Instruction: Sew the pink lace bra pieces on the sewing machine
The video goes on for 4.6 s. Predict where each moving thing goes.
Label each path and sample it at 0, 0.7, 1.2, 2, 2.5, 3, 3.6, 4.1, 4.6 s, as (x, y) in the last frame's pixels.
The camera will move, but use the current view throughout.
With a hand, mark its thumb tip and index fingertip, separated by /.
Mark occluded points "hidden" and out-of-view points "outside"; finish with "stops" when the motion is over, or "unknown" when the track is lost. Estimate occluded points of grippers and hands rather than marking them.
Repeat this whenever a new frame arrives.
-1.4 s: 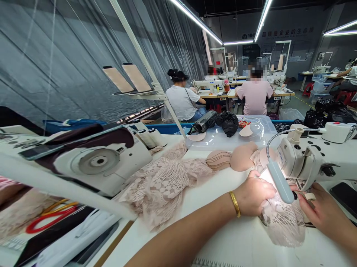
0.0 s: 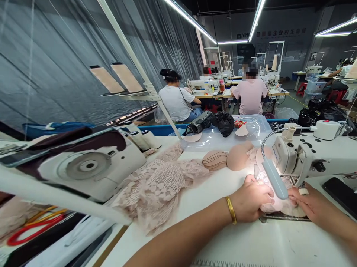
pink lace-covered bra cup: (276, 194) (274, 191) (275, 192) (275, 193) (274, 191) (271, 190) (266, 179) (260, 169) (258, 164)
left hand: (263, 208)/(268, 209) (257, 196)/(266, 201) (261, 196)/(269, 199) (261, 198)/(270, 200) (260, 196)/(269, 196) (269, 207)/(265, 207) (270, 200)/(266, 203) (265, 153)/(264, 153) (259, 142)/(258, 143)
right hand: (294, 196)/(290, 204) (288, 196)/(278, 190) (289, 194)/(283, 192) (291, 190)/(287, 190) (291, 193)/(288, 194) (288, 207)/(280, 204) (284, 202)/(278, 199) (284, 198)/(278, 192) (284, 195)/(279, 193)

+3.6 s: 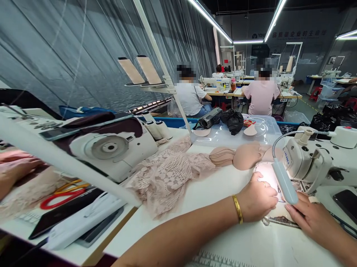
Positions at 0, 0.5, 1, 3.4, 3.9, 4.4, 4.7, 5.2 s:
pink lace-covered bra cup: (272, 182) (266, 171) (264, 166) outside hidden hidden hidden hidden
pink lace fabric piece: hidden hidden hidden hidden hidden outside (245, 255) (258, 261)
black thread snips: (343, 225) (343, 225) (343, 225) (343, 225) (343, 225) (343, 225) (333, 219) outside
left hand: (274, 204)/(270, 206) (273, 155)/(271, 155) (267, 143)/(266, 144) outside (166, 184)/(176, 184) outside outside/(247, 254) outside/(272, 211)
right hand: (289, 208)/(282, 204) (289, 203)/(283, 197) (289, 200)/(284, 198) unknown

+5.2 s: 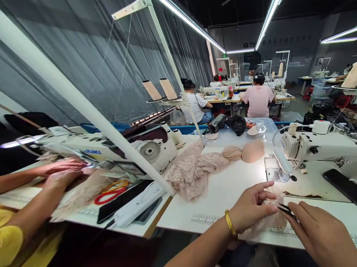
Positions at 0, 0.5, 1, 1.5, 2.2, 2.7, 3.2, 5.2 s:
pink lace fabric piece: (268, 219) (265, 225) (265, 225) (264, 224) (263, 225) (265, 225) (274, 205) (274, 205)
black thread snips: (286, 209) (282, 205) (281, 201) (281, 200) (280, 201) (280, 200) (298, 195) (333, 201)
left hand: (280, 213)/(274, 184) (284, 215)/(276, 184) (283, 214)/(275, 187) (282, 210)/(274, 184) (283, 214)/(274, 183) (285, 217)/(277, 183) (239, 172)/(240, 164) (254, 207)/(263, 202)
right hand: (289, 217)/(288, 211) (288, 209)/(283, 203) (287, 208)/(283, 200) (289, 210)/(283, 200) (286, 205)/(281, 201) (286, 205)/(282, 202) (302, 196)/(299, 190) (271, 179)/(271, 187)

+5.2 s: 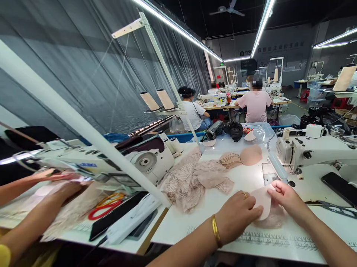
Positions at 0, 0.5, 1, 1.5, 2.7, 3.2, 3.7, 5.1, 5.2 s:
pink lace fabric piece: (273, 215) (262, 190) (264, 194) (257, 181) (260, 173) (260, 172) (259, 170) (275, 217) (275, 216)
beige foam bra pad: (261, 202) (260, 189) (264, 193) (269, 187) (274, 185) (274, 184) (271, 180) (273, 215) (273, 215)
left hand: (253, 216)/(262, 211) (250, 189)/(252, 187) (259, 186)/(259, 186) (267, 196)/(265, 200) unknown
right hand: (268, 186)/(269, 194) (278, 195)/(273, 194) (277, 197)/(269, 202) (284, 194)/(271, 195) (288, 191)/(282, 196) (288, 190)/(283, 195) (287, 189)/(284, 196) (280, 218)/(283, 196) (280, 218)/(283, 196)

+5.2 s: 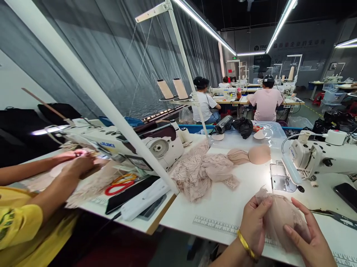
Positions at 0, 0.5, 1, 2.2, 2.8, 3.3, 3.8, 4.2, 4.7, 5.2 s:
pink lace fabric piece: (282, 219) (283, 216) (283, 208) (299, 221) (295, 216) (288, 209) (287, 202) (286, 199) (282, 188) (286, 187)
beige foam bra pad: (281, 217) (282, 216) (283, 208) (292, 205) (289, 198) (283, 186) (281, 179) (280, 179) (280, 184) (283, 186)
left hand: (273, 197)/(273, 196) (276, 198)/(278, 195) (281, 206)/(287, 205) (289, 219)/(291, 222) (282, 211)/(286, 213) (275, 199)/(275, 202) (271, 192)/(282, 194) (270, 192)/(282, 192) (281, 200)/(275, 187) (273, 208)/(279, 195)

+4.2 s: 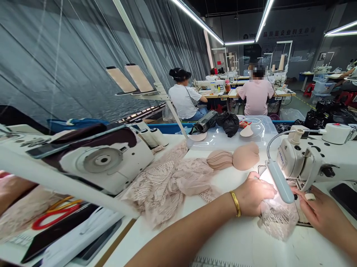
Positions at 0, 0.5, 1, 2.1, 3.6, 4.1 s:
pink lace fabric piece: (279, 211) (274, 198) (278, 197) (278, 198) (275, 196) (275, 195)
beige foam bra pad: (272, 185) (271, 192) (275, 196) (275, 194) (272, 191) (270, 187)
left hand: (259, 204)/(274, 203) (272, 214)/(265, 197) (263, 228)/(270, 208) (262, 200)/(272, 202) unknown
right hand: (301, 200)/(291, 199) (286, 208)/(277, 205) (303, 202)/(293, 200) (289, 203)/(280, 193) (295, 198)/(290, 199) (295, 204)/(286, 196)

